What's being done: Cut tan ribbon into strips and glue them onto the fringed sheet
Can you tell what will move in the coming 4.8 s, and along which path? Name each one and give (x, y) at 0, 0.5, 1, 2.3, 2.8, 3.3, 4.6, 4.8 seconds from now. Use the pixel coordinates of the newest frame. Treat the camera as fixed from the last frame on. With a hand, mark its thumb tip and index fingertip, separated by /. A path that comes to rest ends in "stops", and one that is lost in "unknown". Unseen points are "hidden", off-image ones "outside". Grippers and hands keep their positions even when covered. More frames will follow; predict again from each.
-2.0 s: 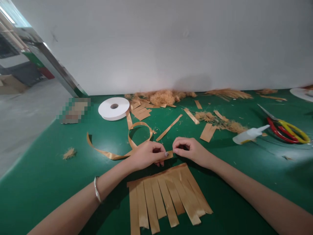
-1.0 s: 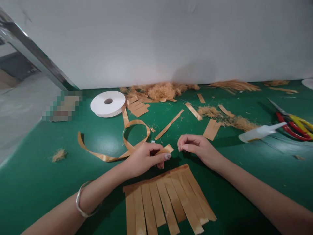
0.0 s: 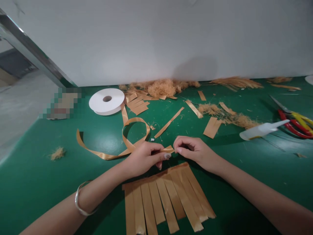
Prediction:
left hand: (171, 155)/(161, 165) (173, 158)/(162, 167) (173, 159)/(166, 167) (172, 158)/(163, 167) (172, 158)/(161, 168) (171, 155)/(165, 165) (170, 149)/(166, 160) (170, 149)/(163, 161)
right hand: (176, 149)/(179, 154) (174, 149)/(172, 152) (174, 157)/(176, 159) (180, 153)/(179, 150) (181, 149)/(184, 152) (187, 146)/(189, 149) (177, 143)/(167, 141) (176, 136)/(167, 143)

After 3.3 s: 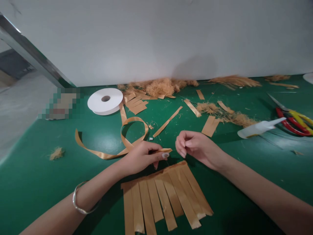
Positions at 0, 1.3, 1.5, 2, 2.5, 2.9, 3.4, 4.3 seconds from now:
left hand: (169, 154)/(163, 164) (168, 148)/(164, 158) (167, 148)/(160, 160) (166, 147)/(163, 158) (167, 148)/(165, 159) stops
right hand: (184, 145)/(186, 147) (175, 141)/(165, 140) (173, 135)/(165, 142) (179, 132)/(184, 142) (178, 125)/(173, 131) (184, 130)/(178, 136) (174, 143)/(174, 149) (170, 143)/(168, 148)

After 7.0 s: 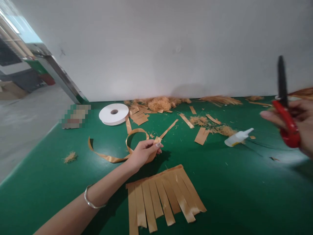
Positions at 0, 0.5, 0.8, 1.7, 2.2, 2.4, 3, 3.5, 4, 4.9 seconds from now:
long tan satin ribbon: (129, 149) (128, 149) (128, 148) (129, 149) (130, 149) (130, 148) (130, 149) (124, 138) (124, 140) (125, 143)
red and yellow handled scissors: (285, 108) (193, 139) (187, 148) (185, 155) (186, 154) (186, 154) (187, 154) (190, 141) (189, 139) (188, 151)
left hand: (163, 144)/(162, 148) (162, 145)/(163, 149) (163, 145)/(164, 151) (164, 148)/(166, 153) (165, 147)/(166, 151) (163, 146)/(165, 151) (163, 146)/(164, 151) (159, 145)/(157, 151) (160, 137)/(160, 145) (160, 141)/(161, 146)
right hand: (251, 113)/(259, 112) (185, 151)/(193, 140) (182, 155)/(191, 148) (178, 161)/(191, 156) (180, 159)/(193, 155) (180, 159)/(194, 156) (181, 158)/(194, 156) (189, 146)/(194, 144) (183, 150)/(191, 139) (183, 156)/(196, 155)

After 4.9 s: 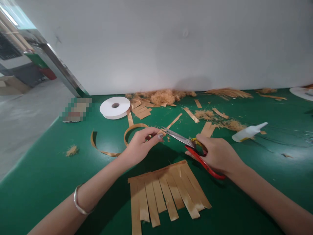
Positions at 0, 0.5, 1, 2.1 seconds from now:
red and yellow handled scissors: (192, 146) (193, 147) (193, 147) (202, 140)
left hand: (163, 135)/(165, 140) (165, 138)/(165, 144) (164, 138)/(164, 145) (165, 139)/(162, 146)
right hand: (187, 151)/(202, 150) (187, 152)/(201, 151) (191, 149)/(201, 150) (195, 142)/(206, 144)

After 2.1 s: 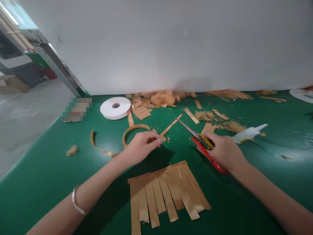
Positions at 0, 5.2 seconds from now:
red and yellow handled scissors: (202, 140) (272, 127)
left hand: (165, 139)/(162, 147) (172, 144)/(163, 154)
right hand: (195, 142)/(206, 145) (311, 141)/outside

